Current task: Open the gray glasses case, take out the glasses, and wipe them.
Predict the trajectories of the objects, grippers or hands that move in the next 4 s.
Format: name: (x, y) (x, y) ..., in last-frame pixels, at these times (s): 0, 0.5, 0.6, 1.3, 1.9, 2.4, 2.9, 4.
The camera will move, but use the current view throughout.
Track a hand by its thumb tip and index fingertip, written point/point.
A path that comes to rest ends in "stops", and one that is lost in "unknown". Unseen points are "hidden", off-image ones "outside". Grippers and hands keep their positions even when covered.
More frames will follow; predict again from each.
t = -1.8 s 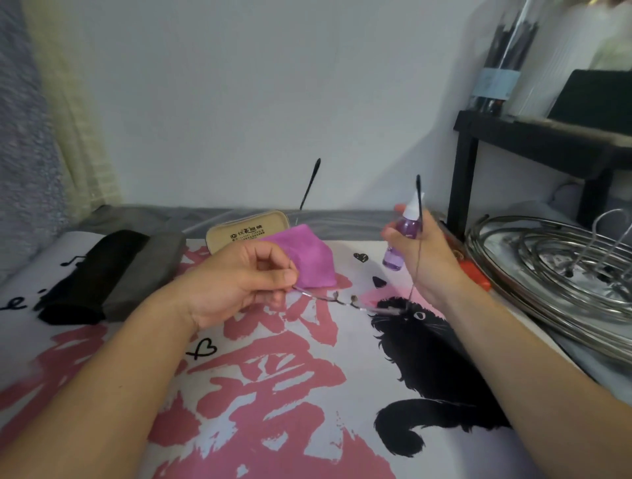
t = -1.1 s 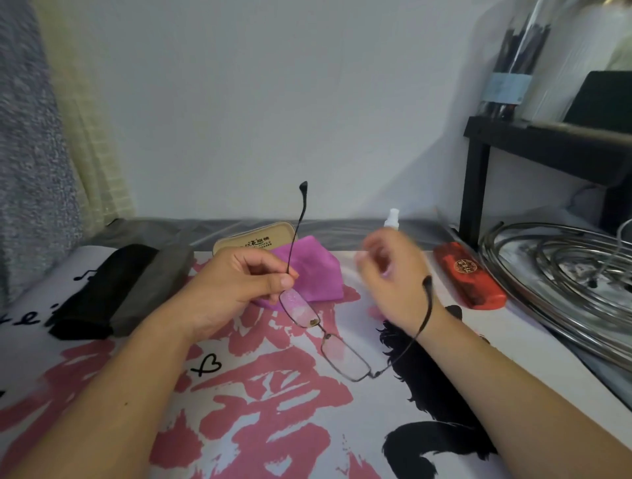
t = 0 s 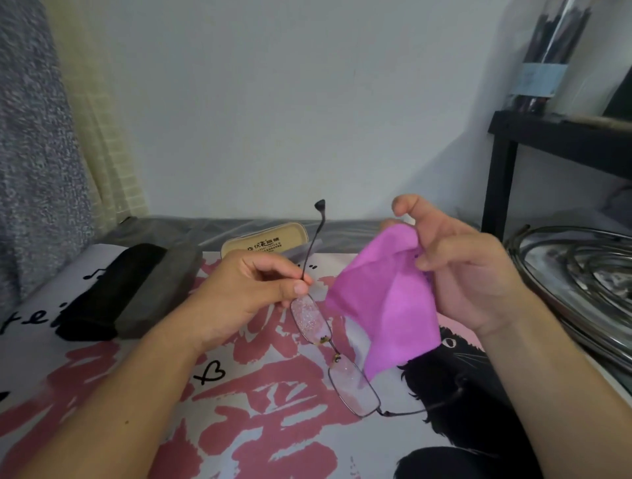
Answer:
thin metal-framed glasses: (333, 348) (337, 346) (337, 344) (351, 330) (352, 346) (339, 363) (338, 363) (327, 358)
pink cleaning cloth: (388, 299) (364, 302) (361, 298) (337, 289) (318, 323) (311, 336) (310, 337) (305, 332)
left hand: (307, 290)/(314, 277) (306, 287)/(313, 274) (306, 286)/(311, 273) (314, 284)/(318, 274) (322, 292)/(326, 291) (318, 302)/(319, 299) (323, 295)/(327, 292) (318, 285)/(323, 280)
right hand: (419, 274)/(395, 218) (362, 245)/(356, 254) (369, 240)/(369, 254) (368, 220)/(311, 272) (318, 330)/(303, 309) (303, 320)/(313, 329) (297, 331)/(292, 324) (303, 312)/(292, 325)

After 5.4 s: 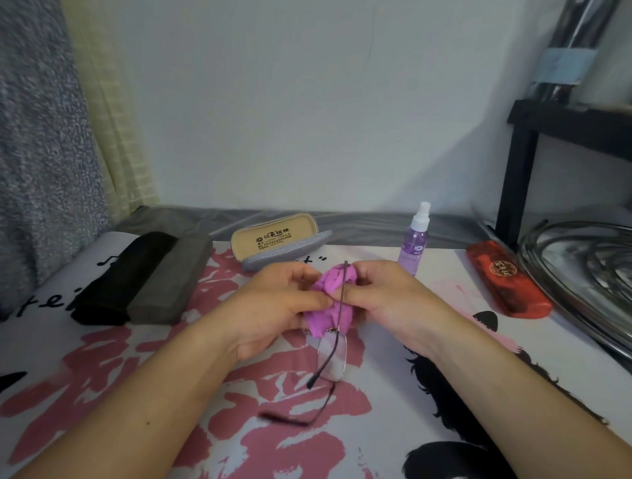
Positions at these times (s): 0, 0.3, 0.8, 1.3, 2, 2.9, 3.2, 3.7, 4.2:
thin metal-framed glasses: (334, 329) (346, 321) (348, 318) (348, 318) (339, 317) (339, 306) (347, 307) (345, 315) (334, 323)
pink cleaning cloth: (330, 301) (334, 293) (331, 298) (331, 296) (320, 300) (328, 269) (335, 276) (328, 282) (328, 297)
left hand: (334, 304)/(331, 288) (325, 309)/(326, 289) (337, 303)/(330, 288) (331, 301)/(330, 290) (327, 306)/(325, 288) (332, 286)/(329, 264) (337, 270)/(327, 258) (325, 274)/(329, 252) (321, 267)/(327, 270)
right hand: (329, 291)/(324, 286) (346, 306)/(335, 287) (342, 290)/(335, 244) (352, 282)/(331, 239) (329, 294)/(334, 278) (325, 279)/(330, 266) (342, 257)/(328, 257) (328, 275)/(331, 269) (333, 275)/(321, 281)

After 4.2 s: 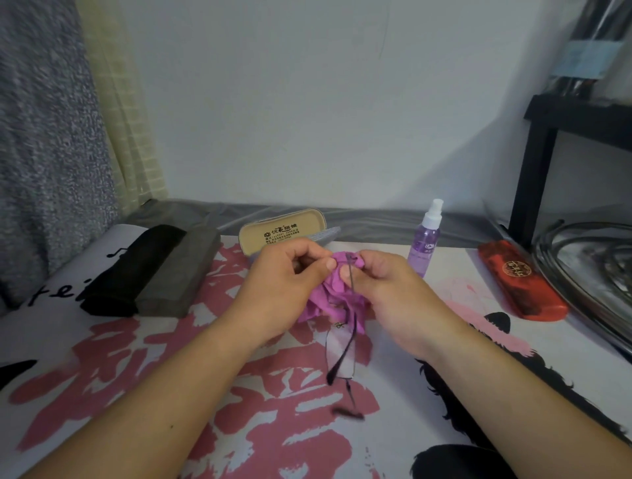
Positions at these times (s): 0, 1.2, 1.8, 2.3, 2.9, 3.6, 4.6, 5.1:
thin metal-framed glasses: (342, 320) (336, 328) (327, 317) (330, 316) (368, 343) (369, 338) (315, 315) (326, 313)
pink cleaning cloth: (336, 293) (340, 294) (341, 284) (344, 282) (351, 319) (334, 320) (347, 255) (375, 280)
left hand: (329, 263)/(336, 266) (334, 310)/(335, 284) (328, 304)/(332, 281) (336, 268)/(336, 280) (352, 294)/(364, 285) (339, 259)/(336, 268) (314, 231)/(313, 241) (314, 235)/(316, 240)
right hand: (342, 272)/(330, 277) (348, 322)/(329, 262) (331, 298)/(336, 260) (336, 285)/(336, 253) (360, 305)/(337, 242) (348, 317)/(317, 273) (375, 270)/(354, 236) (381, 240)/(371, 237)

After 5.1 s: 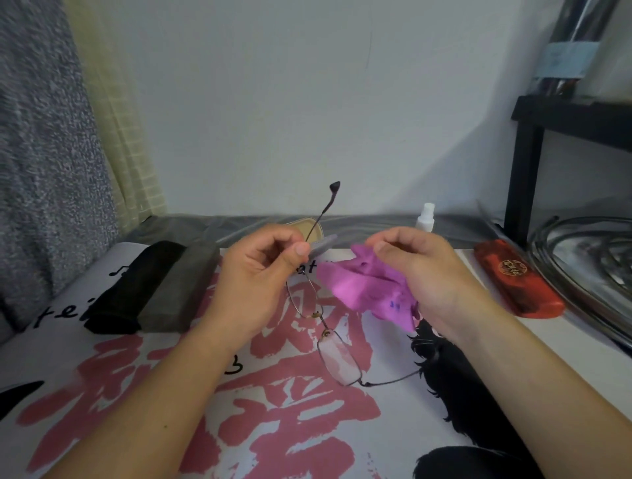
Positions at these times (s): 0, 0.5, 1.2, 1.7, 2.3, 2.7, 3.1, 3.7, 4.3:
thin metal-framed glasses: (323, 321) (336, 340) (351, 363) (329, 309) (308, 292) (320, 306) (312, 301) (313, 299) (310, 304)
pink cleaning cloth: (371, 285) (342, 325) (335, 339) (379, 253) (334, 314) (346, 343) (341, 334) (343, 327) (339, 334)
left hand: (308, 245)/(310, 250) (328, 261)/(333, 262) (343, 268)/(345, 273) (295, 235)/(299, 242) (272, 220)/(275, 225) (293, 229)/(294, 237) (282, 224)/(283, 230) (279, 221)/(282, 227) (283, 224)/(285, 229)
right hand: (375, 246)/(365, 244) (327, 311)/(318, 290) (321, 306)/(311, 307) (376, 242)/(383, 248) (346, 290)/(329, 313) (332, 345)/(316, 322) (326, 330)/(325, 339) (319, 320)/(314, 329) (311, 327)/(308, 336)

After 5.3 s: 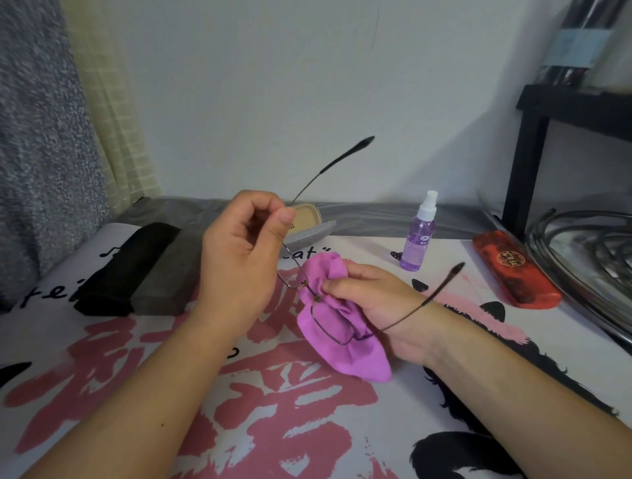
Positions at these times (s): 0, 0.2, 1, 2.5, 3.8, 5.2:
thin metal-framed glasses: (311, 291) (304, 288) (305, 286) (307, 289) (304, 294) (331, 313)
pink cleaning cloth: (339, 320) (335, 328) (343, 327) (335, 327) (335, 340) (363, 244)
left hand: (286, 207)/(286, 212) (282, 205)/(282, 209) (277, 204)/(279, 208) (280, 205)/(282, 213) (279, 207)/(284, 218) (310, 245)/(321, 235)
right hand: (314, 293)/(307, 294) (318, 321)/(312, 319) (314, 311)/(306, 308) (313, 310)/(290, 302) (302, 308)/(314, 335) (370, 234)/(376, 228)

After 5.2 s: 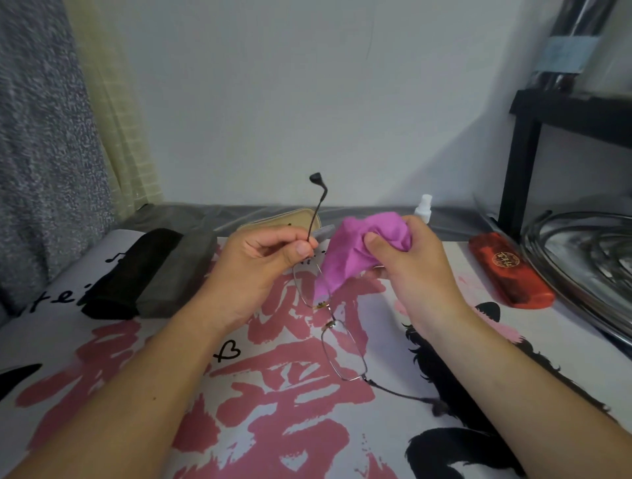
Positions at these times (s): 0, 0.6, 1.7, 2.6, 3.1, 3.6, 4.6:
thin metal-framed glasses: (329, 313) (330, 303) (323, 291) (314, 279) (316, 286) (317, 284) (332, 330)
pink cleaning cloth: (359, 247) (365, 237) (381, 336) (321, 320) (325, 345) (328, 343) (322, 330)
left hand: (308, 249)/(318, 239) (300, 241)/(310, 230) (293, 233)/(300, 220) (283, 221)/(286, 210) (287, 224)/(292, 213) (288, 226)/(294, 216) (322, 259)/(330, 253)
right hand: (366, 237)/(372, 231) (396, 200)/(382, 208) (351, 250)/(352, 267) (332, 312)/(335, 300) (323, 333)/(325, 336) (317, 321)/(312, 315) (324, 311)/(307, 307)

